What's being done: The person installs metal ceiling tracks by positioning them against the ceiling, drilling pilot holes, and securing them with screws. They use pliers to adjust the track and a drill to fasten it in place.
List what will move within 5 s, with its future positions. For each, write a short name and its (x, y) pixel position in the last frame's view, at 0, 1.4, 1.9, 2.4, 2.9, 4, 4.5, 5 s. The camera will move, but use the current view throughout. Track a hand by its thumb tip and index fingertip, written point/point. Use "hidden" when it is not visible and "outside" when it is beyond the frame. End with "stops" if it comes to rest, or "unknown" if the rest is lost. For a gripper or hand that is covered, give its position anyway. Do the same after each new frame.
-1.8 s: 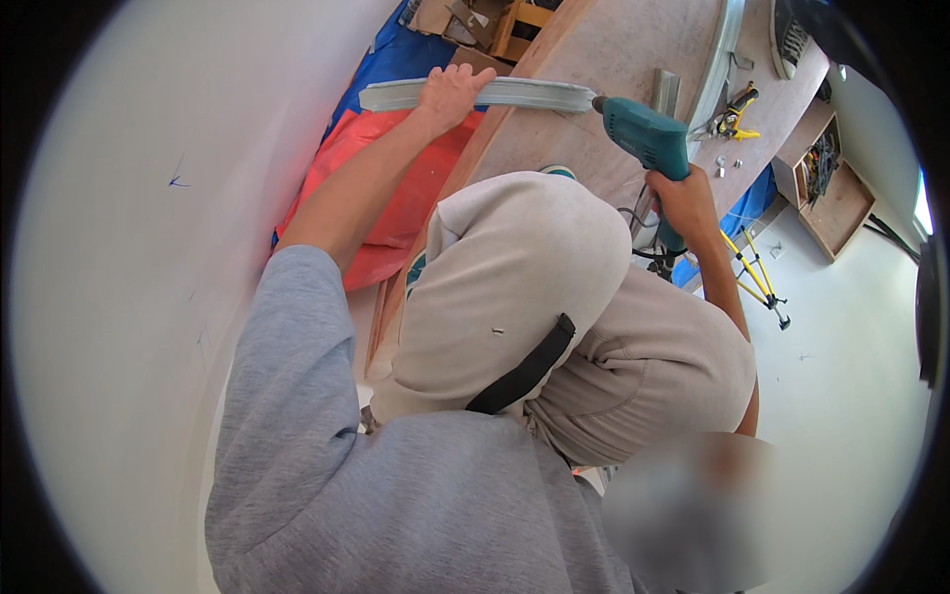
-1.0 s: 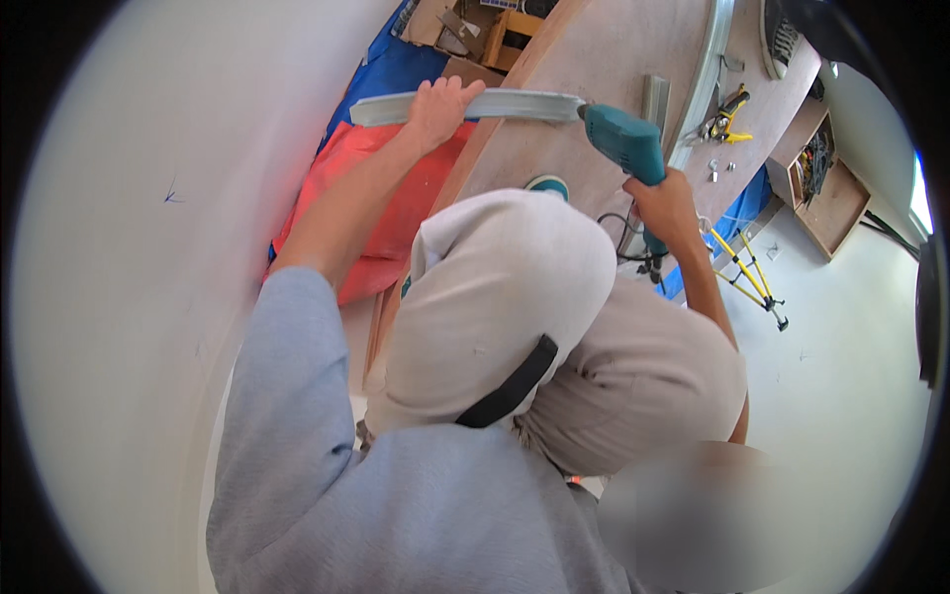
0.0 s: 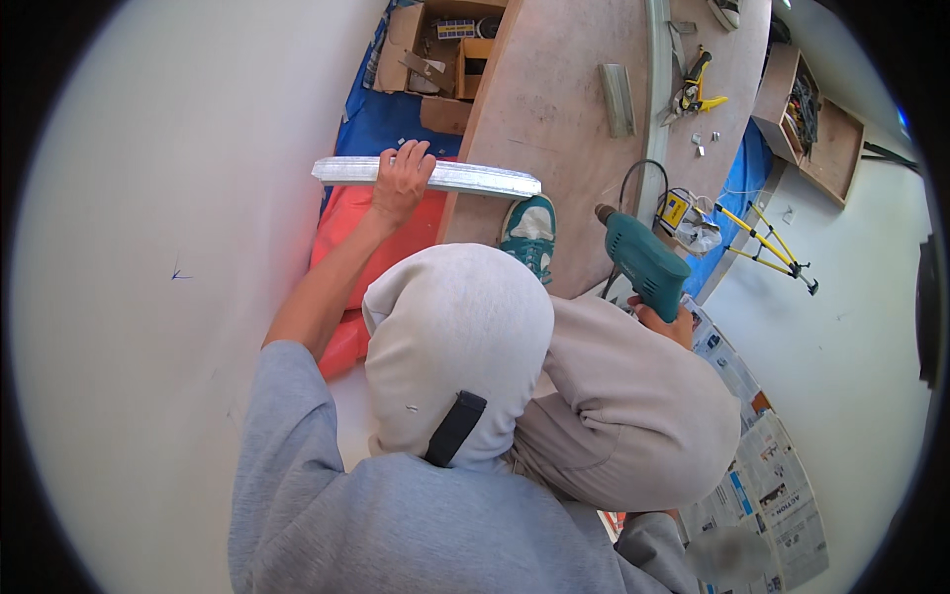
short silver metal track: (427, 174) (421, 154) stops
teal corded drill: (647, 263) (600, 189) (599, 181) stops
left hand: (423, 169)/(427, 163) (405, 145)/(400, 145) (406, 142)/(405, 142) (451, 168)/(419, 148) (469, 163)/(470, 123) stops
right hand: (642, 308)/(640, 300) (606, 231)/(610, 233) (608, 226)/(612, 227) (610, 221)/(618, 220) (607, 229)/(610, 231) (606, 227)/(610, 229) unknown

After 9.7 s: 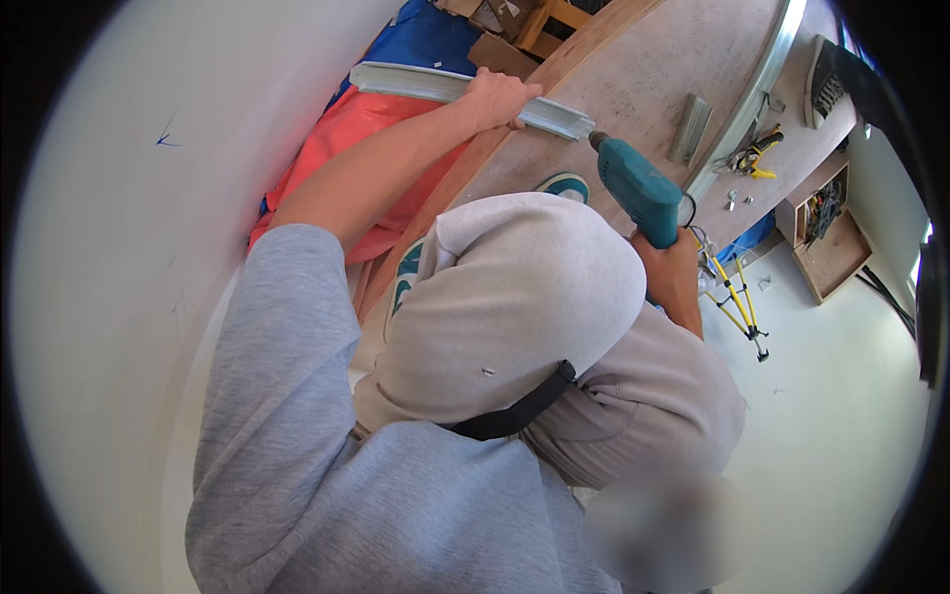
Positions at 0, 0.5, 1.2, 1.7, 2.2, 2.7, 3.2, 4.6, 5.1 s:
short silver metal track: (477, 92) (476, 92) (476, 92) (475, 93) (475, 92) (500, 26) (321, 88) hidden hidden
teal corded drill: (644, 190) (643, 191) (640, 191) (638, 188) (667, 214) (669, 255) (718, 343) hidden hidden
left hand: (517, 124)/(529, 95) (517, 124)/(528, 95) (517, 124)/(529, 94) (516, 125)/(529, 93) (516, 124)/(522, 92) (470, 72)/(478, 26) (308, 122)/(308, 54) unknown
right hand: (639, 232)/(649, 238) (637, 234)/(647, 238) (636, 233)/(646, 236) (635, 233)/(645, 234) (660, 267)/(662, 268) (646, 295)/(644, 290) (697, 408)/(704, 381) unknown

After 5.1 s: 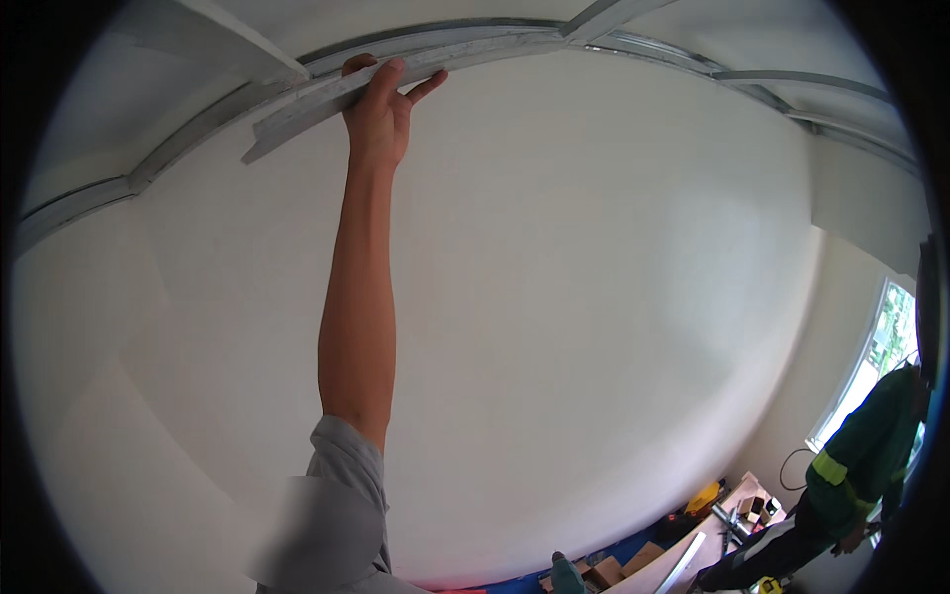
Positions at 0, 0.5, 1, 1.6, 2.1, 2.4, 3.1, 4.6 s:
short silver metal track: (389, 74) (418, 39) (437, 38) (458, 36) (456, 38) (446, 39) (440, 45) (432, 46)
teal corded drill: (566, 576) (609, 543) (590, 533) (580, 538) (574, 530) (571, 533) (562, 551) (665, 133)
left hand: (402, 66)/(371, 61) (430, 30)/(407, 30) (444, 28)/(407, 32) (464, 27)/(438, 27) (450, 26)/(442, 30) (432, 30)/(426, 33) (429, 32)/(433, 49) (434, 32)/(438, 45)
right hand: (537, 565)/(545, 556) (564, 554)/(571, 544) (567, 553)/(573, 543) (569, 554)/(576, 544) (568, 552)/(577, 542) (568, 552)/(577, 542) (564, 558)/(574, 547) (667, 172)/(667, 185)

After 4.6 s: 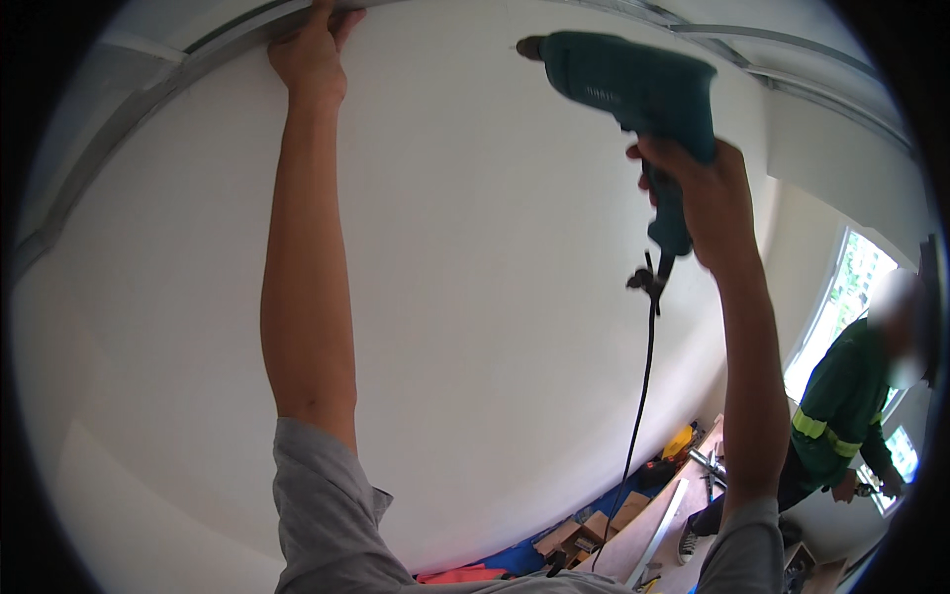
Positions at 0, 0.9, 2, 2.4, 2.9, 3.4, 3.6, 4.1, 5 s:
short silver metal track: (324, 7) outside outside outside outside outside outside outside outside
teal corded drill: (641, 92) (636, 11) (626, 19) (658, 36) (633, 76) (642, 75) (655, 73) (657, 69) (637, 80)
left hand: outside/(332, 6) outside outside outside outside outside outside outside unknown
right hand: (646, 144)/(643, 158) (641, 48)/(642, 65) (632, 58)/(631, 76) (656, 75)/(647, 96) (640, 118)/(631, 137) (651, 122)/(639, 134) (661, 118)/(646, 121) (670, 112)/(655, 111) (670, 128)/(649, 118)

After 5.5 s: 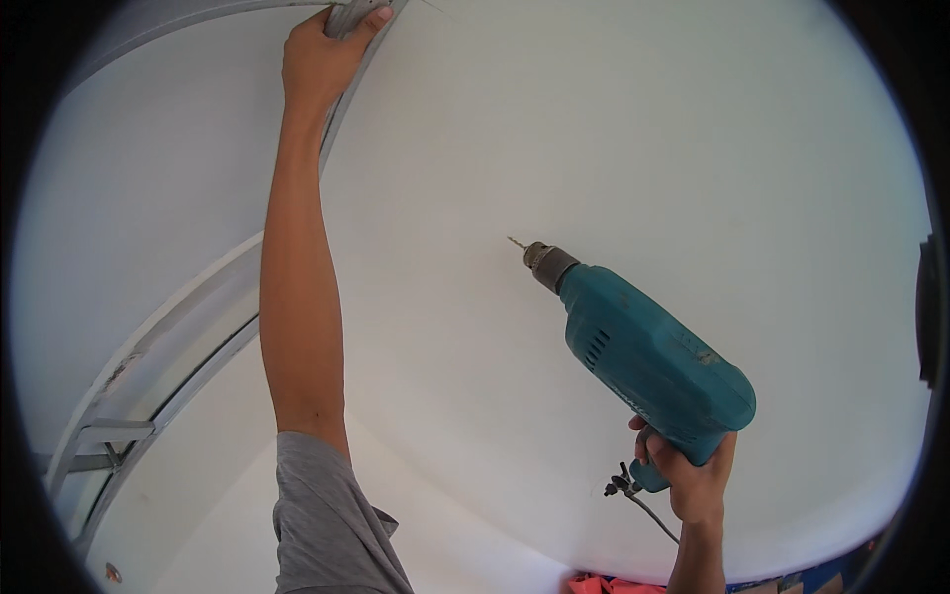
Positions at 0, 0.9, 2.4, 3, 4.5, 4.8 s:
short silver metal track: (349, 19) (350, 80) (290, 161) (281, 164) outside outside
teal corded drill: (655, 356) (685, 357) (708, 367) (715, 365) (680, 92) (654, 88)
left hand: (381, 14)/(358, 18) (389, 38)/(372, 11) (381, 20)/(342, 43) (375, 5)/(337, 25) outside outside/(374, 4)
right hand: (655, 439)/(657, 402) (687, 426)/(675, 384) (698, 446)/(695, 396) (700, 453)/(701, 399) (656, 172)/(616, 143) (634, 178)/(596, 139)

